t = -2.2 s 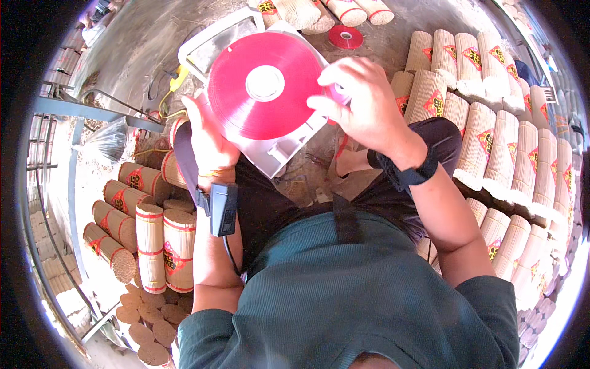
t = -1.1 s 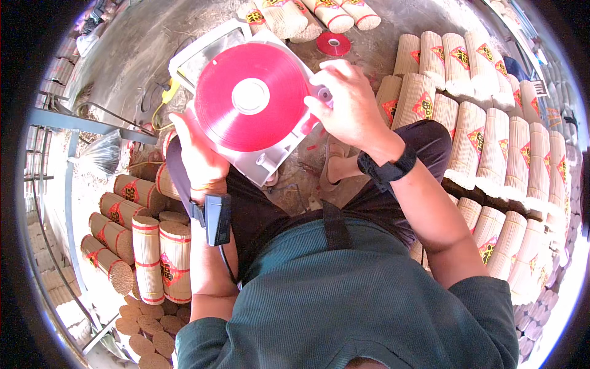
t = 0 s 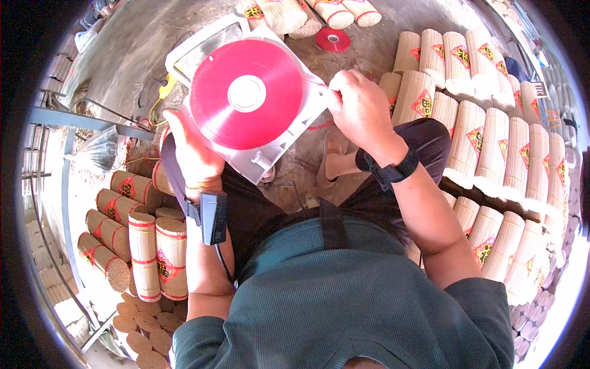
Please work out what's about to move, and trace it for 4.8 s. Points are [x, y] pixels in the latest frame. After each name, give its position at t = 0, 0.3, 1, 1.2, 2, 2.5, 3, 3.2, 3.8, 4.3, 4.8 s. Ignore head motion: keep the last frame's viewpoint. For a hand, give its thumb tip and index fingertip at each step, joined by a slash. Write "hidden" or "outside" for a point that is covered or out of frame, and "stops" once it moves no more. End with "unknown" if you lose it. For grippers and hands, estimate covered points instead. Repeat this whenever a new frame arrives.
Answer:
red tape reel on white holder plate: [247, 95] [248, 96] [273, 106] [278, 85] [320, 35] [351, 60] [369, 79] [376, 78] [378, 69] [365, 69] [350, 79]
right hand: [331, 91]/[338, 91] [326, 104]/[334, 103] [312, 88]/[296, 84] [324, 73]/[307, 67] [360, 46]/[350, 34] [382, 73]/[372, 61] [394, 94]/[385, 86] [399, 95]/[391, 88] [399, 86]/[393, 76] [397, 87]/[392, 73] [387, 95]/[381, 78]

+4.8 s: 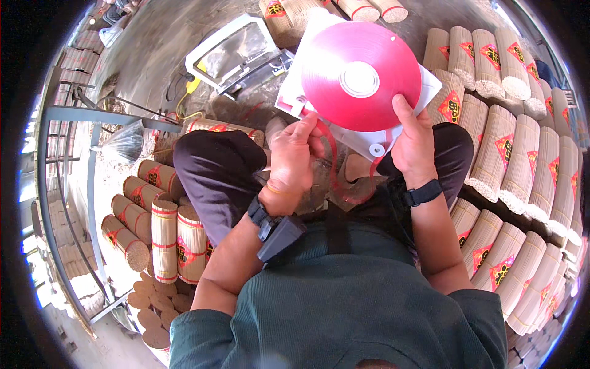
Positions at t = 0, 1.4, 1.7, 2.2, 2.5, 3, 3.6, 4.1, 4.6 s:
red tape reel on white holder plate: [359, 80] [354, 91] [358, 91] [358, 93] [358, 95] [362, 94] [359, 96] [362, 95] [358, 98]
left hand: [310, 115]/[315, 130] [291, 114]/[294, 96] [290, 110]/[293, 88] [293, 108]/[303, 92] [293, 108]/[300, 97] [297, 107]/[301, 100] [295, 109]/[296, 106] [297, 107]/[301, 102] [298, 108]/[296, 109]
right hand: [397, 97]/[393, 79] [393, 106]/[387, 90] [394, 105]/[387, 91] [394, 106]/[388, 92] [394, 107]/[388, 93] [398, 106]/[390, 93] [393, 108]/[386, 95] stops

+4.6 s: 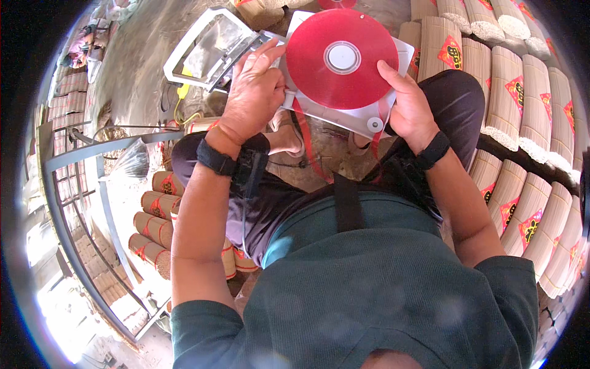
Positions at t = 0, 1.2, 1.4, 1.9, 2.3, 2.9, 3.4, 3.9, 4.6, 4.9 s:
red tape reel on white holder plate: [342, 59] [344, 56] [342, 59] [342, 59] [338, 62] [341, 65] [339, 65] [353, 50] [337, 54] [336, 46]
left hand: [281, 85]/[278, 87] [271, 74]/[271, 72] [281, 84]/[281, 78] [283, 78]/[279, 74] [284, 69]/[272, 79] [275, 64]/[279, 82] [278, 79]/[272, 85] [153, 105]/[158, 112] [172, 93]/[165, 101] [143, 98]/[140, 109]
right hand: [382, 63]/[371, 51] [382, 60]/[373, 50] [381, 62]/[372, 51] [381, 61]/[369, 52] [375, 65]/[365, 57] [374, 67]/[366, 61] [373, 66]/[365, 59] [390, 56]/[380, 49] [375, 55]/[365, 48] [371, 52]/[360, 46]

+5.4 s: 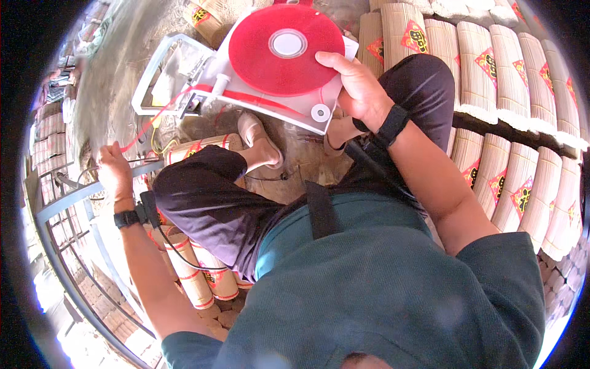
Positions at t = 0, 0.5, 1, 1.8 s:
red tape reel on white holder plate: [288, 45] [293, 48] [282, 71] [248, 104]
left hand: [115, 142]/[112, 151] [105, 149]/[105, 160] [113, 140]/[109, 139] [166, 67]/[149, 70]
right hand: [322, 52]/[313, 42] [325, 55]/[310, 48] [310, 72]/[299, 64] [259, 93]/[258, 92]

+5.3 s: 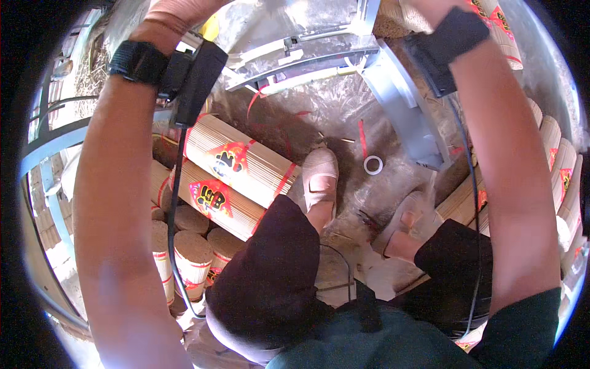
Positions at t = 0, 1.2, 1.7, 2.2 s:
grey banding machine with white arch: [309, 42] [309, 31] [306, 25] [303, 18]
left hand: outside [258, 96]/[269, 99] [215, 96]/[209, 85] [147, 109]/[139, 99]

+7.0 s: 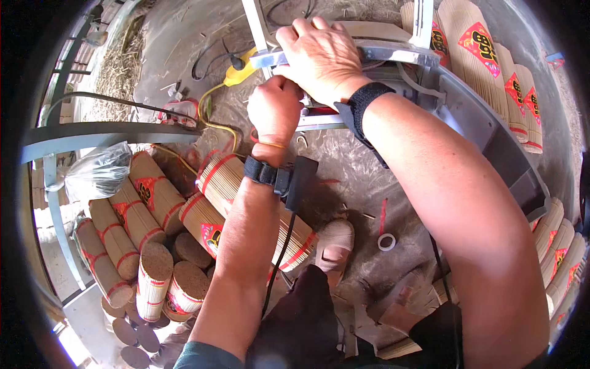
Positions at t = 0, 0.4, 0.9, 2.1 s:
left hand: [291, 79]/[295, 89] [294, 85]/[297, 85] [286, 82]/[281, 79] [293, 76]/[288, 73]
right hand: [282, 64]/[287, 39] [288, 60]/[288, 38] [282, 42]/[288, 33] [283, 38]/[291, 29]

